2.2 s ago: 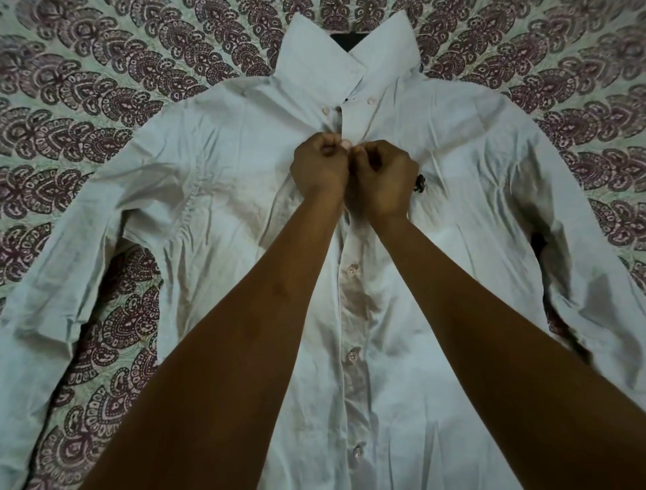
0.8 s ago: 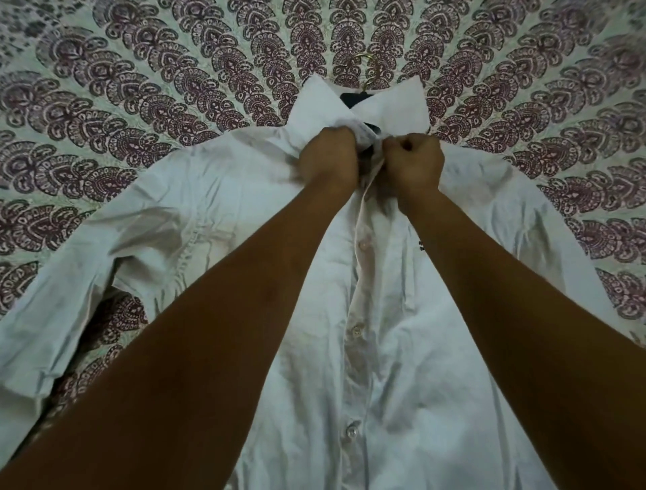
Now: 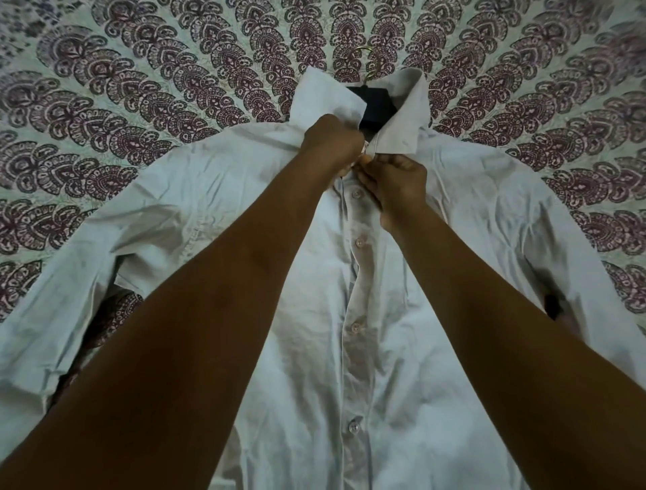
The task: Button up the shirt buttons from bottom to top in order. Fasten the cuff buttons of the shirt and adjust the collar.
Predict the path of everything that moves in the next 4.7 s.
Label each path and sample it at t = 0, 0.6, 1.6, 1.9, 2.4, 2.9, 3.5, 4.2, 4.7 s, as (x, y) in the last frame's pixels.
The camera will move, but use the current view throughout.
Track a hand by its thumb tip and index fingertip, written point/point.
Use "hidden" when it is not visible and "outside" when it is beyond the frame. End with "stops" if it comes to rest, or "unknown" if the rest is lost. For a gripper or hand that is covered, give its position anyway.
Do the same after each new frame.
white button-up shirt: (355, 372) (355, 370) (355, 370) (355, 372) (356, 371) (357, 369) (347, 386) (347, 386) (339, 397)
left hand: (363, 148)/(354, 152) (363, 135)/(348, 133) (353, 149)/(356, 146) (350, 144)/(358, 151) (360, 139)/(360, 143) (353, 133)/(353, 139) (364, 218)/(355, 194) outside outside
right hand: (359, 162)/(361, 161) (364, 155)/(361, 151) (361, 148)/(361, 153) (358, 155)/(356, 157) (355, 150)/(360, 156) (360, 151)/(366, 151) (416, 249)/(431, 217) outside outside

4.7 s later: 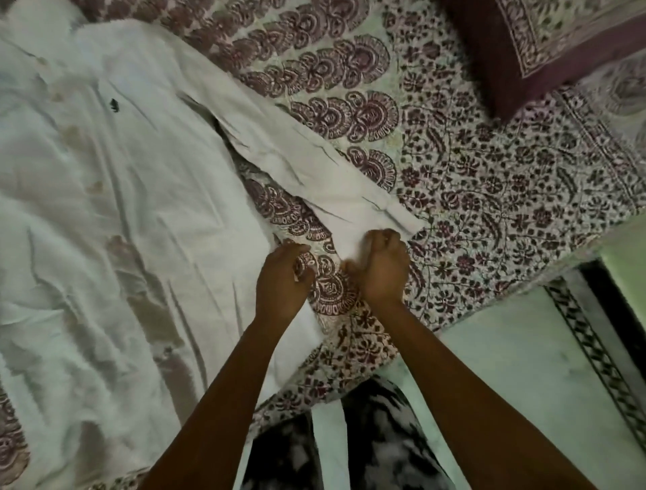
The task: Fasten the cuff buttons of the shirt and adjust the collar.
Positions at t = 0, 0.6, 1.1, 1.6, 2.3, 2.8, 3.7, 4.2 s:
left hand: (310, 268)/(308, 252) (360, 231)/(348, 221) (380, 233)/(359, 232) (354, 223)/(354, 220) (364, 231)/(365, 220) (369, 233)/(372, 226) (378, 231)/(373, 228) (377, 223)/(381, 223)
right hand: (346, 261)/(374, 239) (407, 199)/(402, 206) (417, 208)/(417, 206) (399, 226)/(409, 219) (382, 239)/(384, 234) (384, 238)/(383, 227) (385, 220)/(383, 223) (390, 223)/(388, 217)

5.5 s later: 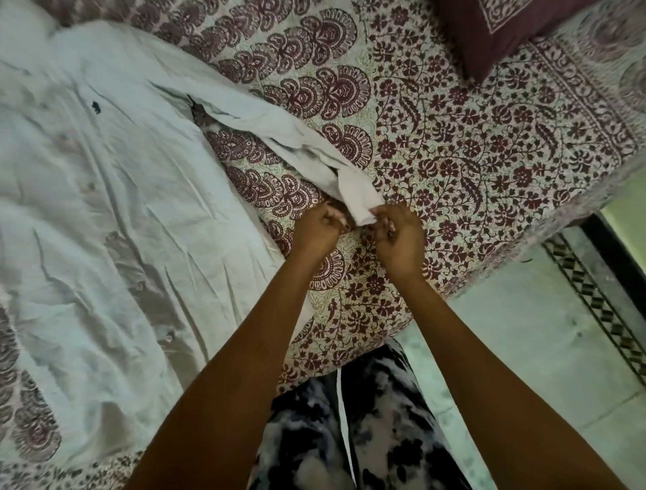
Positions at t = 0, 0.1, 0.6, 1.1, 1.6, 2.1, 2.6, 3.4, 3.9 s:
white button-up shirt: (106, 232) (106, 235) (108, 263) (108, 263) (108, 263) (142, 234) (113, 243) (140, 236) (143, 235)
left hand: (342, 220)/(347, 221) (329, 229)/(331, 228) (210, 340)/(186, 298) outside outside outside outside outside (25, 399)/(26, 403)
right hand: (379, 221)/(376, 210) (380, 226)/(377, 217) (288, 328)/(298, 285) (24, 487)/(22, 443) outside outside outside (27, 392)/(30, 384) (17, 389)/(16, 394)

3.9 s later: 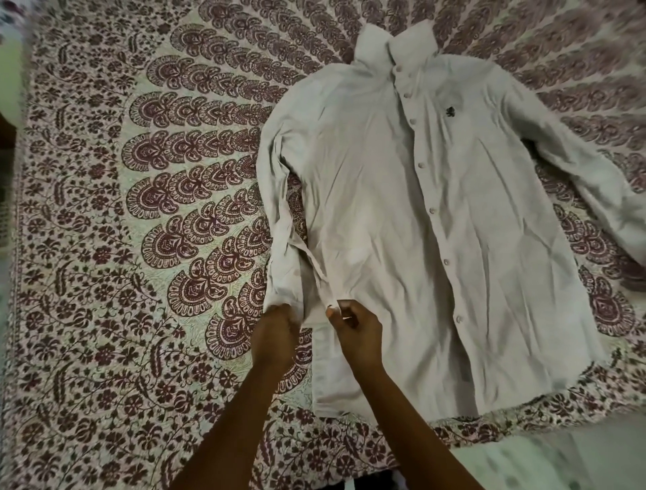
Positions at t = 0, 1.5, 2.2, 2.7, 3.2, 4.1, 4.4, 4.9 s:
left hand: (291, 322)/(295, 326) (310, 305)/(321, 300) (306, 302)/(311, 304) (302, 309)/(276, 291) (259, 332)/(257, 312) (256, 341)/(236, 319) (241, 355)/(228, 350) (308, 283)/(293, 264)
right hand: (331, 308)/(330, 311) (325, 306)/(320, 305) (322, 307)/(314, 307) (319, 311)/(315, 308) (270, 321)/(262, 325) (269, 345)/(279, 339) (278, 357)/(276, 354) (363, 269)/(363, 261)

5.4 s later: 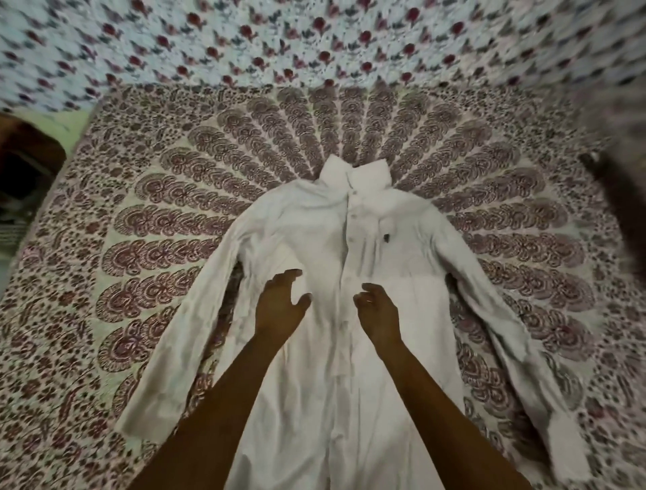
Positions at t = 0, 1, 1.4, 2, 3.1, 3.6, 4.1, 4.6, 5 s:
white button-up shirt: (343, 333) (347, 283) (350, 290) (347, 288) (347, 301) (347, 304) (346, 305) stops
black hanger with metal hook: hidden (353, 167) (353, 167) (358, 180) (359, 178) (358, 183) stops
left hand: (311, 295)/(300, 273) (339, 154)/(329, 144) (340, 161)/(332, 166) (347, 164)/(342, 166) (323, 179)/(324, 180) (332, 195)/(327, 195) (330, 197)/(330, 195) (327, 196)/(325, 190) (330, 211)/(333, 203)
right hand: (356, 297)/(359, 287) (372, 167)/(379, 159) (368, 158)/(383, 172) (379, 172)/(381, 184) (386, 191)/(390, 195) (382, 206)/(385, 208) (384, 206)/(388, 202) (384, 208)/(384, 200) (380, 214)/(377, 209)

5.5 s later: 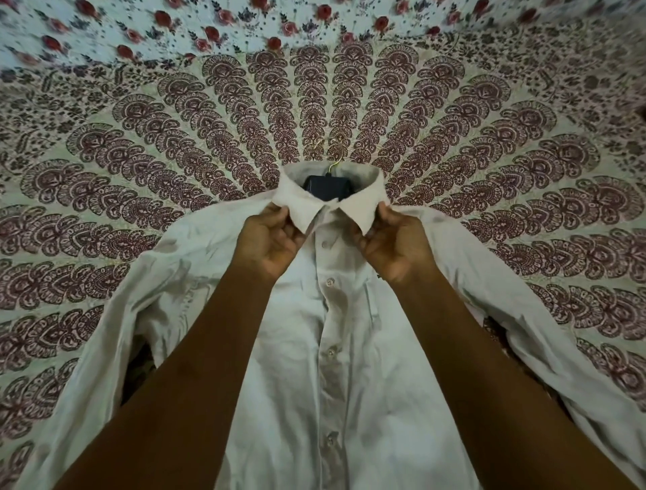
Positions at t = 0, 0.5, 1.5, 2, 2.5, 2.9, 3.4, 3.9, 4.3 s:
white button-up shirt: (332, 386) (332, 388) (333, 388) (331, 420) hidden hidden hidden hidden hidden
left hand: (290, 212)/(295, 196) (270, 187)/(270, 187) (278, 223)/(283, 212) (281, 219)/(265, 200) unknown
right hand: (366, 204)/(364, 199) (384, 183)/(386, 178) (369, 227)/(367, 216) (368, 226)/(378, 192) unknown

